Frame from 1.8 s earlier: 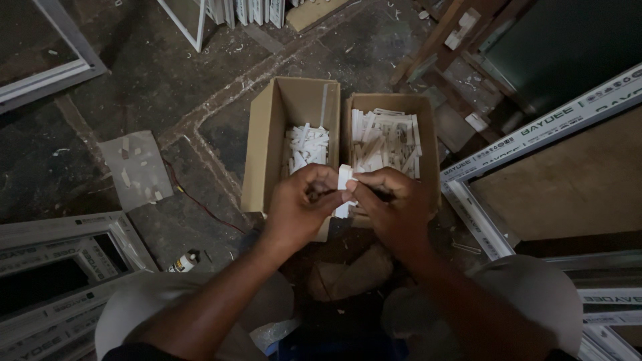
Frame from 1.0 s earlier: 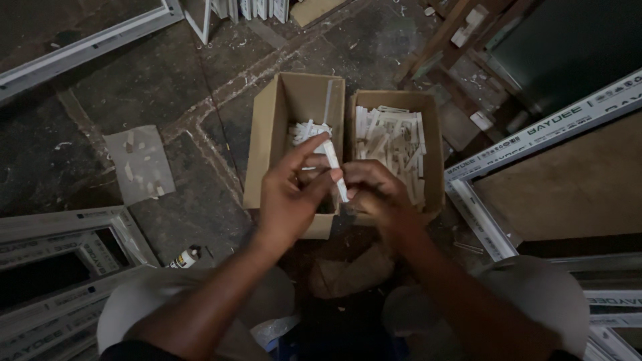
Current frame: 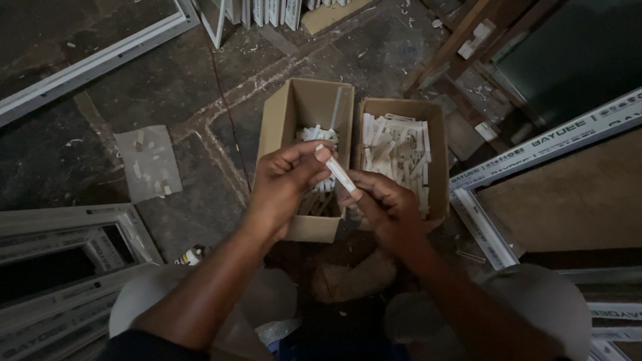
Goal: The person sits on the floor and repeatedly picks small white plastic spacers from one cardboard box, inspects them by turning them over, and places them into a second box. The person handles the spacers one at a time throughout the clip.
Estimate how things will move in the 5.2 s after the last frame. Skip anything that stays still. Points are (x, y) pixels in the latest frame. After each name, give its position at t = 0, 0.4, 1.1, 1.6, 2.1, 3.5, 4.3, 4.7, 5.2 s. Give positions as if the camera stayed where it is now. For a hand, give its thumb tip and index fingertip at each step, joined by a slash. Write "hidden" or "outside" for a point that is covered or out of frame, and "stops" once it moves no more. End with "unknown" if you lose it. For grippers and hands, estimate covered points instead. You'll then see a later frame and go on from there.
white plastic spacer: (338, 171) (341, 166) (341, 161) (343, 158) (342, 160) hidden hidden hidden hidden
left hand: (321, 153)/(330, 146) (315, 147)/(326, 140) (316, 151)/(325, 139) (318, 151)/(326, 138) (320, 153)/(323, 137) (312, 171)/(300, 151) (312, 190)/(301, 171) (312, 200)/(303, 179) (315, 201)/(308, 180)
right hand: (354, 193)/(346, 173) (360, 187)/(352, 176) (367, 182)/(359, 184) (369, 180)/(362, 178) (368, 180)/(359, 177) (381, 188)/(385, 194) (411, 143)/(417, 138) (415, 141)/(423, 133) (407, 147)/(415, 135)

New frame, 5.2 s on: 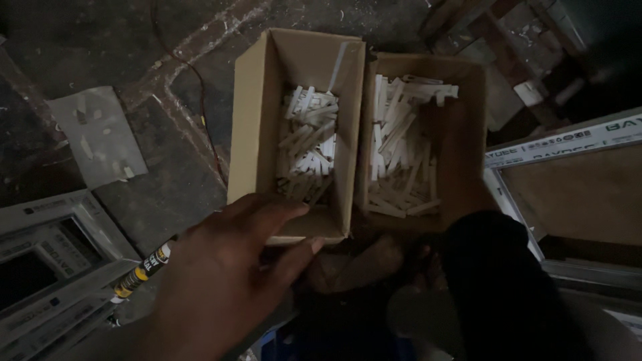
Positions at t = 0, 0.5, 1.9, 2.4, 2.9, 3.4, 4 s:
white plastic spacer: hidden hidden (371, 157) (363, 165) (369, 173) (389, 185) (391, 179)
white plastic spacer: hidden hidden (422, 174) (384, 191) (384, 194) (392, 189) (399, 177)
left hand: (313, 244)/(301, 206) (332, 229)/(317, 197) (359, 200)/(357, 178) (356, 206)/(353, 182) (360, 214)/(356, 186) (372, 234)/(379, 199) (369, 224)/(372, 176)
right hand: (426, 110)/(437, 93) (444, 109)/(458, 102) (432, 185)/(421, 167) (391, 205)/(383, 194) (391, 202)/(383, 191) (401, 197)/(394, 184) (401, 190)/(402, 164)

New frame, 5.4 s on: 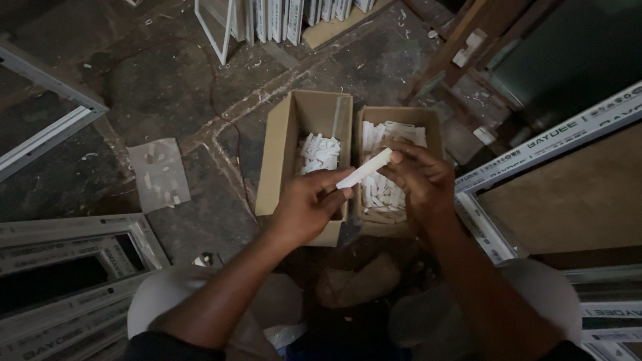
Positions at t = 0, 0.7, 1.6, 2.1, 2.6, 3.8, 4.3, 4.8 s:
white plastic spacer: (362, 169) (366, 167) (366, 164) (366, 160) (362, 157) (359, 169) (364, 168) (370, 166)
white plastic spacer: (368, 167) (373, 164) (373, 162) (373, 158) (369, 154) (366, 168) (370, 166) (376, 163)
left hand: (349, 193)/(354, 170) (349, 192)/(353, 172) (342, 181)/(340, 173) (342, 178)/(343, 164) (340, 174)/(337, 161) (349, 183)/(346, 179) (354, 184)/(352, 172) (358, 186)/(356, 171)
right hand: (397, 156)/(389, 144) (399, 157)/(397, 144) (398, 156)/(387, 150) (401, 156)/(390, 147) (414, 153)/(405, 144) (386, 168)/(381, 160) (388, 167)/(383, 155) (388, 164)/(387, 149)

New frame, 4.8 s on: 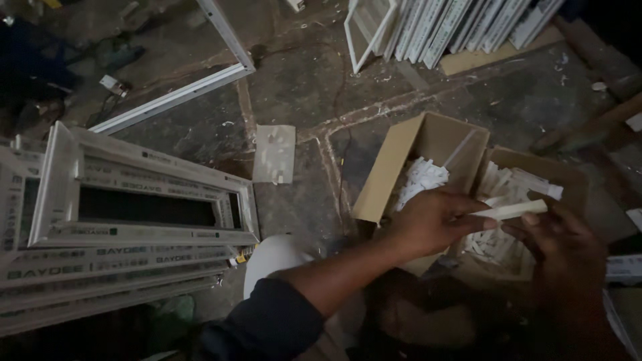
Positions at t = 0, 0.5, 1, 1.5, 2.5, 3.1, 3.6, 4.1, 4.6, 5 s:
white plastic spacer: (507, 212) (497, 196) (498, 214) (481, 222) hidden hidden hidden hidden hidden hidden
white plastic spacer: (515, 211) (502, 193) (502, 211) (486, 218) hidden hidden hidden hidden hidden hidden
left hand: (490, 229)/(488, 212) (482, 214)/(478, 205) (484, 226)/(482, 219) (484, 219)/(480, 227) (446, 182)/(431, 156) (441, 182)/(437, 158) (451, 188)/(452, 169) (450, 195)/(457, 174) (457, 196)/(460, 170) (461, 201)/(462, 180)
right hand: (528, 216)/(528, 199) (474, 244)/(546, 187) (466, 239)/(530, 191) (458, 255)/(521, 193) outside (527, 234)/(537, 232) (530, 230)/(549, 225) (513, 243)/(531, 240) (513, 234)/(537, 233) (509, 225)/(527, 223)

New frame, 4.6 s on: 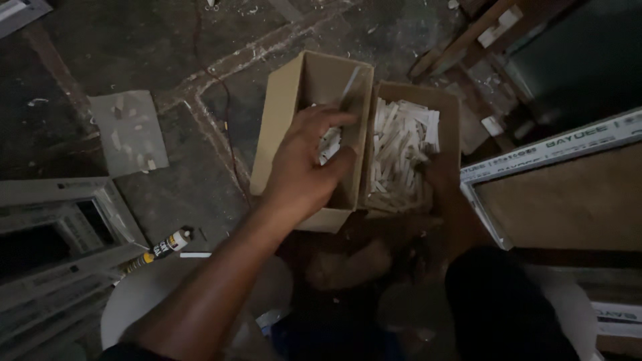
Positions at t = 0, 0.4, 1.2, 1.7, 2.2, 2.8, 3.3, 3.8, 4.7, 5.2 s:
white plastic spacer: hidden hidden (480, 122) (436, 134) (387, 158) (329, 127) (359, 169) (360, 157) (343, 145) (343, 156)
white plastic spacer: hidden hidden (432, 132) (405, 140) (361, 178) (395, 160) (390, 160) (364, 137) (433, 111) (395, 161)
left hand: (352, 149)/(350, 118) (357, 155)/(354, 129) (418, 194)/(408, 176) (395, 159)/(386, 131) (375, 154)/(376, 140) (328, 121)/(318, 99) (365, 156)/(367, 143) (354, 137)/(358, 143) (346, 131)/(348, 120) (346, 145)/(347, 128)
right hand: (403, 162)/(421, 156) (400, 156)/(413, 150) (451, 121)/(455, 131) (417, 140)/(417, 135) (369, 180)/(368, 172) (395, 146)/(396, 140) (388, 160)/(384, 142) (378, 179)/(377, 146) (453, 135)/(456, 123) (418, 154)/(425, 134)

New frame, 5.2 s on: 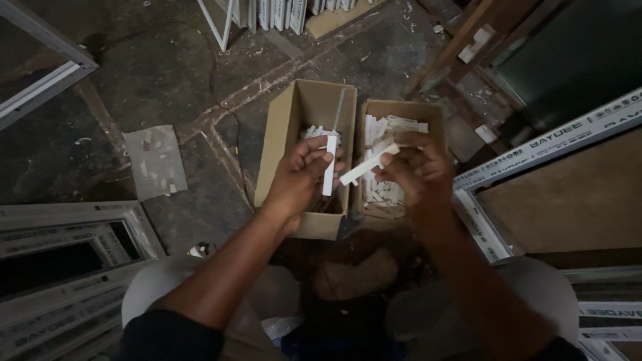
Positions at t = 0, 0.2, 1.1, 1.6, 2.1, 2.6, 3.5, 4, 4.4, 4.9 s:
white plastic spacer: (329, 165) (331, 164) (339, 167) (341, 171) (348, 176) (352, 178) (364, 153) (360, 151) (364, 152) (358, 149)
white plastic spacer: (369, 164) (366, 169) (364, 171) (357, 175) (353, 177) (355, 177) (371, 151) stops
left hand: (329, 155)/(332, 142) (329, 155)/(331, 143) (334, 158)/(335, 144) (337, 162)/(340, 149) (346, 169)/(350, 155) (349, 175)/(361, 152) (342, 171)/(340, 150) (337, 168)/(338, 150) (339, 169)/(340, 150) (333, 159)/(338, 140)
right hand: (388, 157)/(394, 139) (379, 159)/(383, 142) (376, 162)/(377, 145) (361, 175)/(368, 149) (357, 178)/(365, 151) (357, 178)/(369, 145) (395, 153)/(395, 137) (392, 154)/(389, 135) (396, 151)/(394, 136) (391, 155)/(390, 138)

